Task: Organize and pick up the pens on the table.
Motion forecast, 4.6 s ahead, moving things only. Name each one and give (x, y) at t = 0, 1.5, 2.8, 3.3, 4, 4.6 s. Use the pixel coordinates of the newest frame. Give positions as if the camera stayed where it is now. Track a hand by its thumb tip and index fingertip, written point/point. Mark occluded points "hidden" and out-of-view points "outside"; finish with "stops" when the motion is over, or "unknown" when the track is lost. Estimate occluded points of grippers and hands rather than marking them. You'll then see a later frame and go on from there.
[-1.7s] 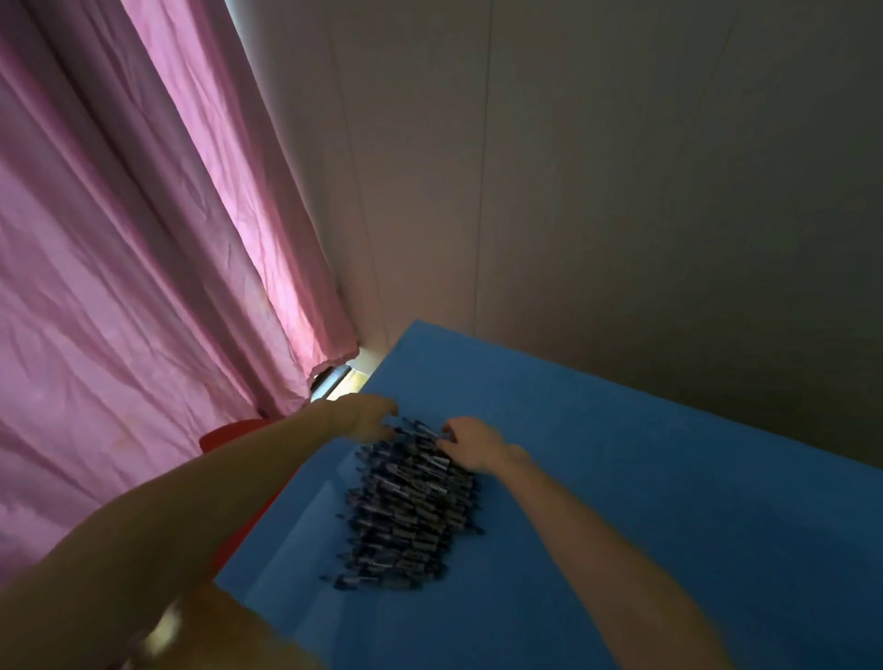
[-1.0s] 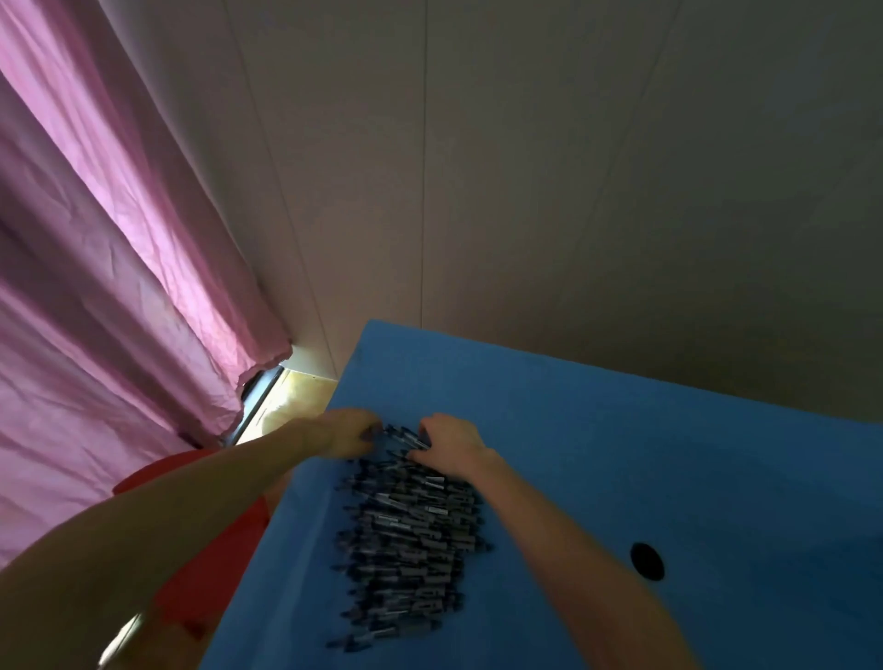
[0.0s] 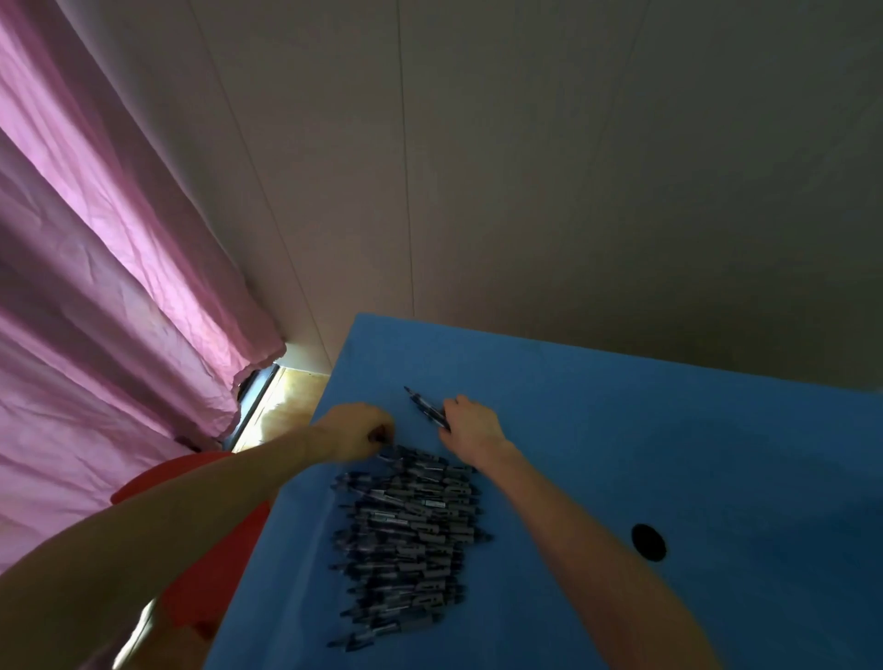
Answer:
bunch of black gel pens: (433, 413) (460, 423) (490, 427) (484, 424) (517, 438) (540, 422)
bunch of black gel pens: (411, 457) (432, 454) (442, 439) (436, 439) (469, 422) (496, 401)
left hand: (375, 442)/(386, 438) (398, 438)/(406, 432) (428, 425)/(425, 389) (420, 417)/(391, 401) (482, 422)/(447, 423) (495, 405)/(482, 405)
right hand: (442, 422)/(449, 413) (462, 432)/(467, 420) (479, 431)/(503, 417) (477, 425)/(499, 413) (510, 429)/(528, 442) (529, 420)/(548, 441)

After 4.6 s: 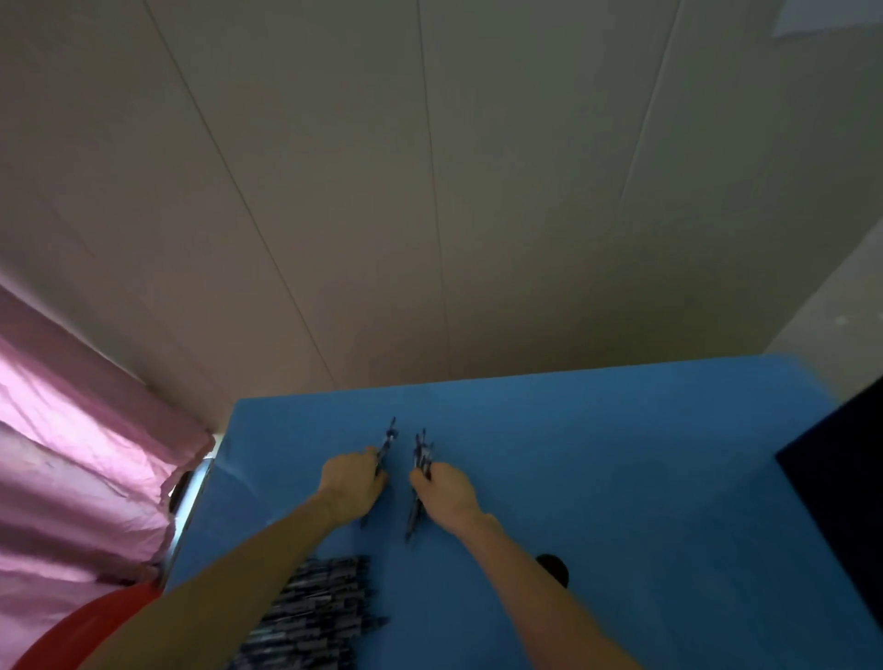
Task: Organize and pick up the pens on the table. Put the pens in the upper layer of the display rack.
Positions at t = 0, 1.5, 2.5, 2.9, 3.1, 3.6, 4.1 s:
bunch of black gel pens: (419, 477) outside outside outside outside outside outside
bunch of black gel pens: (381, 461) outside outside outside outside outside outside
left hand: (380, 466)/(368, 470) outside outside outside outside outside outside
right hand: (413, 475)/(431, 494) outside outside outside outside outside outside

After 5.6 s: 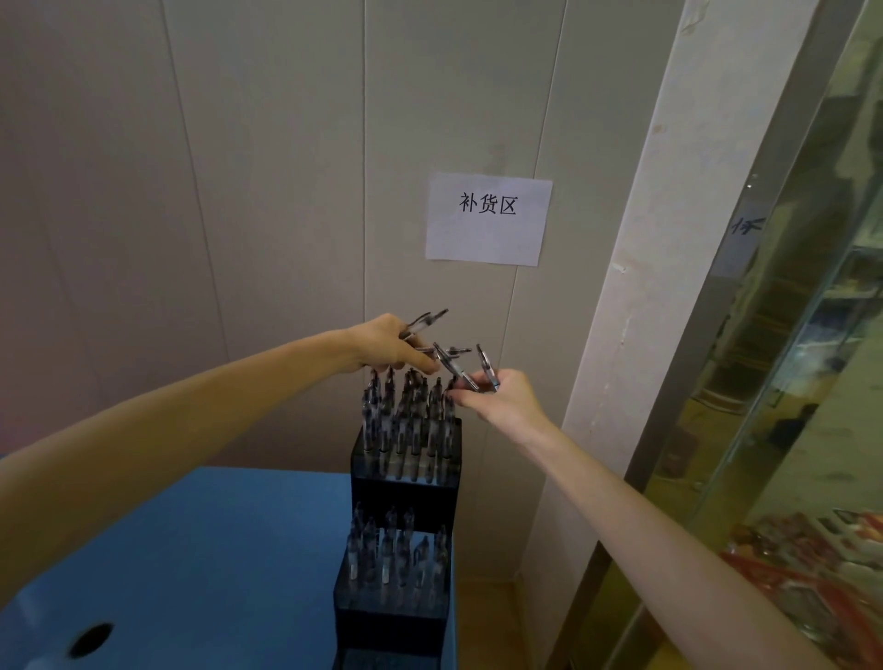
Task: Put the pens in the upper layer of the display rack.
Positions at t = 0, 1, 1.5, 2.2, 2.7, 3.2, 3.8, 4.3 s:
bunch of black gel pens: (469, 377) (419, 341) (442, 343) (477, 336) (479, 317) (457, 307) (450, 311) (438, 341)
bunch of black gel pens: (418, 332) (353, 299) (362, 316) (373, 307) (391, 331) (388, 347) (385, 364) (374, 326)
left hand: (436, 366)/(427, 363) (368, 291)/(378, 314) (386, 321)/(385, 328) (396, 325)/(387, 322) (401, 357)/(399, 345) (394, 366)/(389, 357) (398, 366)/(391, 356) (393, 337)/(384, 335)
right hand: (448, 392)/(454, 390) (398, 370)/(422, 368) (435, 374)/(459, 372) (465, 312)/(448, 336) (468, 302)/(467, 297) (445, 301)/(448, 297) (443, 296)/(443, 309) (420, 341)/(424, 344)

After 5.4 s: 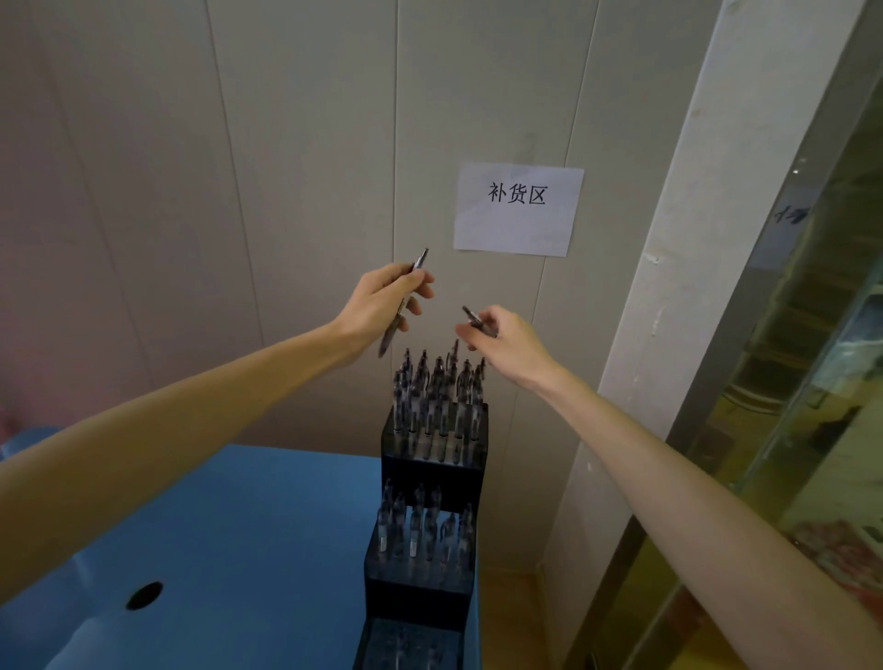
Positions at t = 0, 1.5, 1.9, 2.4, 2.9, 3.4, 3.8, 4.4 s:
bunch of black gel pens: (479, 323) (476, 359) (498, 341) (498, 358) (498, 366) (505, 369) (509, 368) (488, 336)
bunch of black gel pens: (403, 301) (430, 315) (433, 340) (430, 351) (436, 358) (432, 379) hidden hidden
left hand: (417, 274)/(429, 282) (435, 294)/(434, 287) (441, 344)/(443, 330) (437, 349)/(436, 341) (442, 354)/(441, 352) (437, 351)/(439, 348) (458, 354)/(462, 329) (453, 399)/(458, 347)
right hand: (458, 322)/(469, 334) (454, 322)/(453, 340) (491, 295)/(489, 319) (489, 314)/(488, 338) (489, 319)/(489, 344) (499, 324)/(497, 347) (510, 324)/(506, 344) (490, 306)/(489, 310)

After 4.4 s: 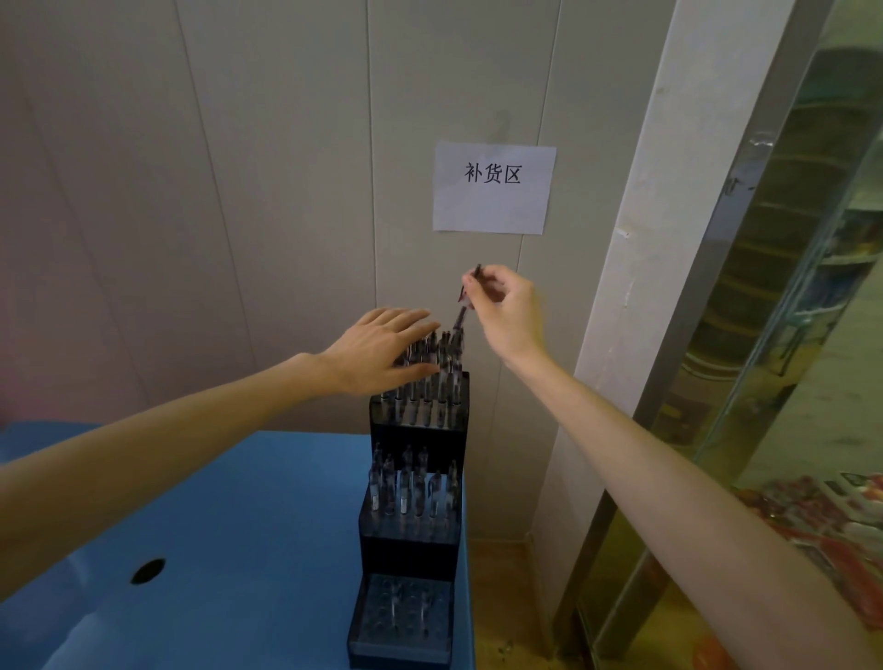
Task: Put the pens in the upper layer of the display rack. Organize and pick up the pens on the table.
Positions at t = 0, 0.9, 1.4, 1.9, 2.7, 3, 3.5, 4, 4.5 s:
bunch of black gel pens: (465, 304) (455, 335) hidden hidden hidden hidden hidden hidden hidden
left hand: (434, 365)/(438, 318) (416, 385)/(423, 320) (418, 382)/(415, 310) (372, 376)/(359, 307) (35, 491)/(34, 445) outside outside outside outside
right hand: (466, 275)/(465, 280) (453, 319)/(457, 319) (448, 326)/(449, 333) (444, 343)/(466, 316) (172, 412)/(206, 357) (48, 466)/(86, 408) outside/(2, 484) outside outside

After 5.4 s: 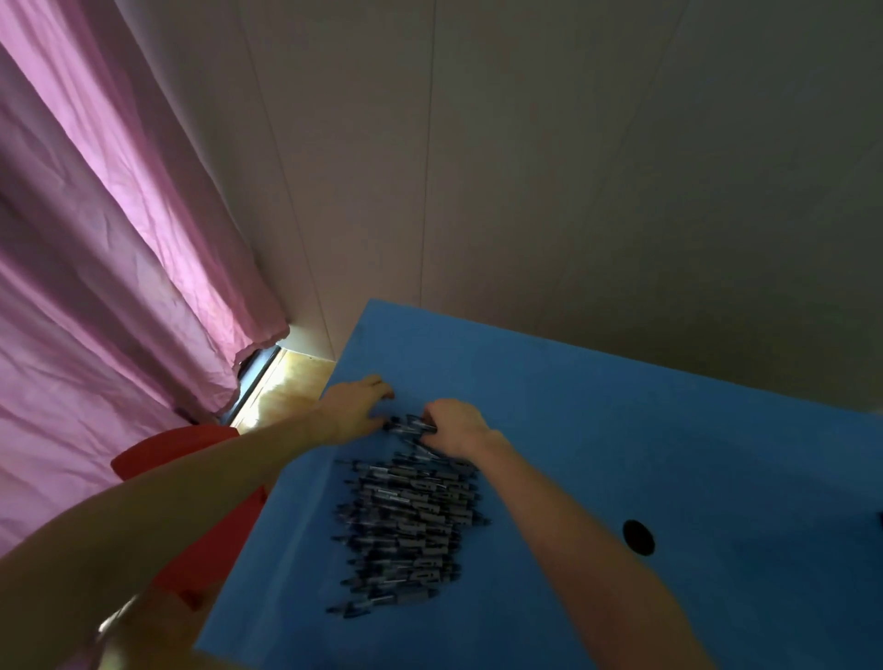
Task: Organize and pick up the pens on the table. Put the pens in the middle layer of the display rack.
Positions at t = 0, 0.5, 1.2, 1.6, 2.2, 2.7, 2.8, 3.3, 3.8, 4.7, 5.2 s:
bunch of black gel pens: (411, 424) (441, 431) (463, 434) (492, 424) (489, 420) (490, 422) (494, 422) (542, 428) (625, 439) outside outside
bunch of black gel pens: hidden (435, 460) (438, 451) (454, 440) (461, 431) (465, 434) (467, 433) (491, 422) (557, 397) outside outside
left hand: (385, 419)/(389, 397) (407, 453)/(410, 436) (411, 456)/(430, 420) (438, 429)/(434, 389) (469, 433)/(448, 399) (476, 436)/(449, 425) (477, 435)/(453, 431) (496, 417)/(479, 426) (571, 376)/(562, 404) outside outside
right hand: (426, 435)/(438, 434) (454, 445)/(463, 435) (471, 453)/(480, 447) (496, 443)/(508, 440) (493, 421)/(502, 428) (482, 429)/(509, 414) (486, 426)/(515, 419) (534, 412)/(547, 437) (619, 419)/(613, 435) outside outside

